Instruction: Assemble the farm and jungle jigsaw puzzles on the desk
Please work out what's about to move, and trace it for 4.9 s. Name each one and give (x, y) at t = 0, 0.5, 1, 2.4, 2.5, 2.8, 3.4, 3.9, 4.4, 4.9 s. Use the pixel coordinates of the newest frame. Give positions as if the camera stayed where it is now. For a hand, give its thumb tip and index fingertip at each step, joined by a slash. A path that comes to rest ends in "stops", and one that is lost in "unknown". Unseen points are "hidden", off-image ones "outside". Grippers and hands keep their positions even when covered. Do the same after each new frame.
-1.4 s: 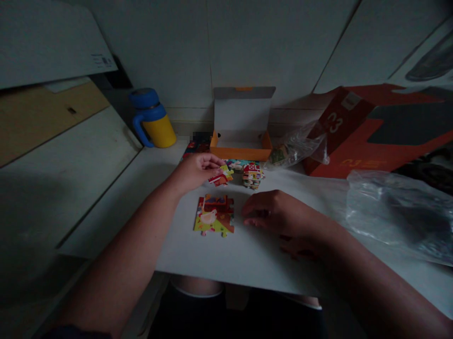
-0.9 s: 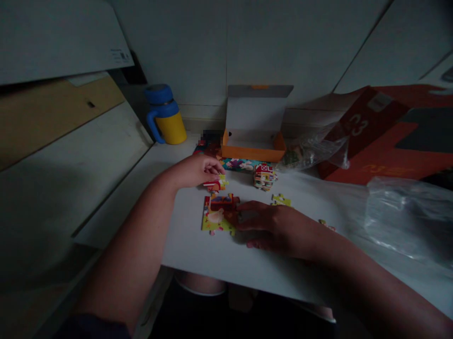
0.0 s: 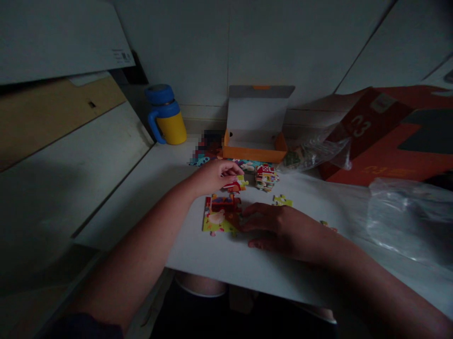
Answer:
chicken puzzle section: (219, 215) (217, 215) (217, 215) (225, 234) stops
red barn puzzle piece: (266, 171) (266, 171) (266, 171) (267, 174) (266, 175) (252, 190) (219, 198) stops
left hand: (236, 179)/(243, 177) (236, 180)/(243, 178) (237, 175)/(243, 172) (245, 183)/(239, 187) (243, 173)/(239, 179) (254, 183)/(255, 185) (224, 200)/(223, 193) (227, 204)/(226, 197) (229, 185)/(228, 179) (227, 184)/(226, 185)

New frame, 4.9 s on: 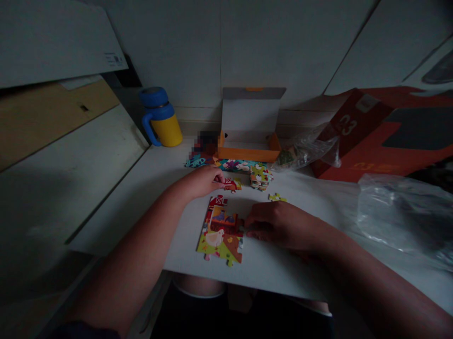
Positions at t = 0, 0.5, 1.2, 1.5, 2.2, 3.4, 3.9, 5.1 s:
chicken puzzle section: (222, 236) (222, 237) (221, 238) (216, 234) (211, 232) stops
red and green barn puzzle piece: (231, 185) (231, 185) (231, 185) (231, 185) (231, 185) (236, 199) (241, 209) (236, 211)
left hand: (223, 185)/(223, 185) (222, 186)/(221, 187) (221, 225)/(226, 213) (213, 222)/(219, 215) (208, 218)/(215, 214) (227, 199)/(228, 200) (216, 215)/(216, 203) (220, 212)/(222, 211)
right hand: (251, 236)/(245, 232) (254, 219)/(250, 221) (249, 204)/(242, 187) (247, 203)/(241, 189) (246, 203)/(240, 188) (244, 208)/(247, 193) (248, 215)/(252, 201) (247, 219)/(250, 205)

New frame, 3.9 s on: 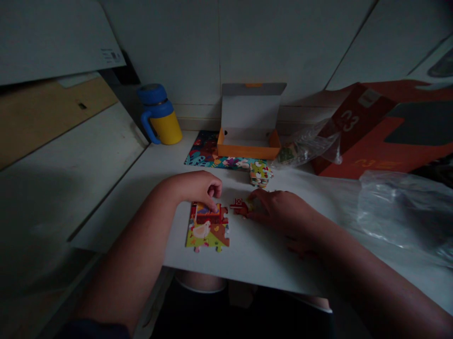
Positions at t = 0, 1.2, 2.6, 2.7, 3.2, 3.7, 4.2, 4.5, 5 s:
yellow-green patterned puzzle piece: (260, 171) (260, 171) (260, 171) (260, 171) (259, 172) (259, 171) (259, 171) (255, 173) (238, 152)
left hand: (215, 212)/(216, 200) (219, 209)/(222, 209) (220, 213)/(222, 209) (220, 213)/(222, 209) (229, 196)/(224, 195) (230, 186)/(226, 186) (237, 181)/(234, 177) (249, 182)/(247, 175) (237, 164)/(234, 160)
right hand: (248, 213)/(252, 199) (246, 217)/(250, 203) (242, 208)/(244, 195) (241, 207)/(244, 195) (264, 177)/(267, 169) (264, 178)/(266, 174) stops

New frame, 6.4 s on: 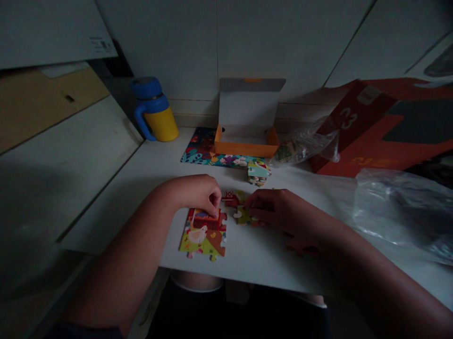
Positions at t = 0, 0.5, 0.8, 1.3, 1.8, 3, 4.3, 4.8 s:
yellow-green patterned puzzle piece: (245, 215) (253, 205) (258, 199) (259, 199) (253, 196) (257, 193) (241, 191) (242, 191)
green and white puzzle piece: hidden (265, 197) (276, 196) (276, 194) (275, 193) (275, 192) (274, 190) (309, 204)
left hand: (215, 215)/(211, 213) (243, 201)/(237, 193) (255, 211)/(256, 196) (256, 207)/(255, 204) (252, 204)/(250, 197) (259, 197)/(253, 192) (244, 189)/(242, 187) (246, 190)/(243, 188)
right hand: (252, 211)/(250, 210) (273, 195)/(270, 194) (278, 186)/(278, 186) (281, 201)/(283, 193) (280, 202)/(280, 191) (273, 195)/(272, 191) (284, 193)/(276, 185) (316, 202)/(306, 196)

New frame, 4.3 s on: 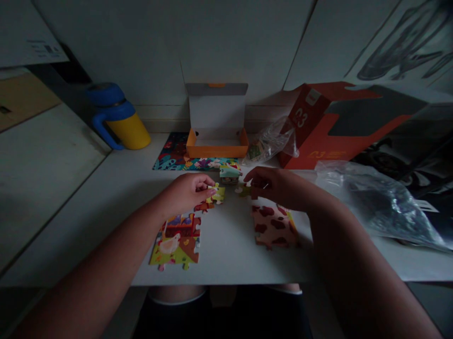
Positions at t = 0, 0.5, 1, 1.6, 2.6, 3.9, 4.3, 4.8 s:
yellow-green patterned puzzle piece: (216, 194) (221, 194) (221, 194) (231, 197) (236, 199) (238, 200) (242, 196) (242, 197)
green and white puzzle piece: (244, 190) (278, 199) (275, 197) hidden hidden hidden hidden (275, 199)
left hand: (216, 192)/(215, 190) (219, 193)/(217, 191) (219, 193)/(216, 191) (223, 194)/(225, 192) (224, 197)/(230, 193) (212, 189)/(212, 192) stops
right hand: (254, 192)/(247, 185) (284, 196)/(276, 192) (277, 202)/(279, 194) (249, 188)/(247, 189) (244, 197)/(241, 196) (247, 201)/(245, 193) (249, 203)/(247, 190) (260, 183)/(257, 181)

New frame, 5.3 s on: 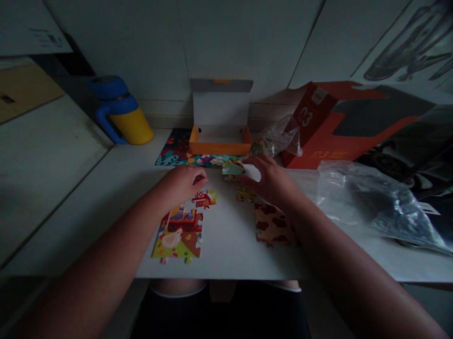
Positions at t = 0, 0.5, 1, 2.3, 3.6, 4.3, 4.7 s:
pale blue puzzle piece: (233, 169) (232, 171) (221, 185) (225, 197) (189, 185) (184, 187) (203, 191)
left hand: (206, 180)/(206, 184) (202, 169)/(204, 171) (223, 190)/(222, 182) (204, 207)/(205, 193) (184, 186)/(188, 178) (178, 185)/(180, 180) (197, 190)/(197, 185)
right hand: (240, 177)/(240, 164) (241, 176)/(240, 169) (231, 194)/(228, 179) (234, 192)/(229, 191) (230, 192)/(226, 192) (228, 200)/(223, 201) (224, 204)/(216, 189)

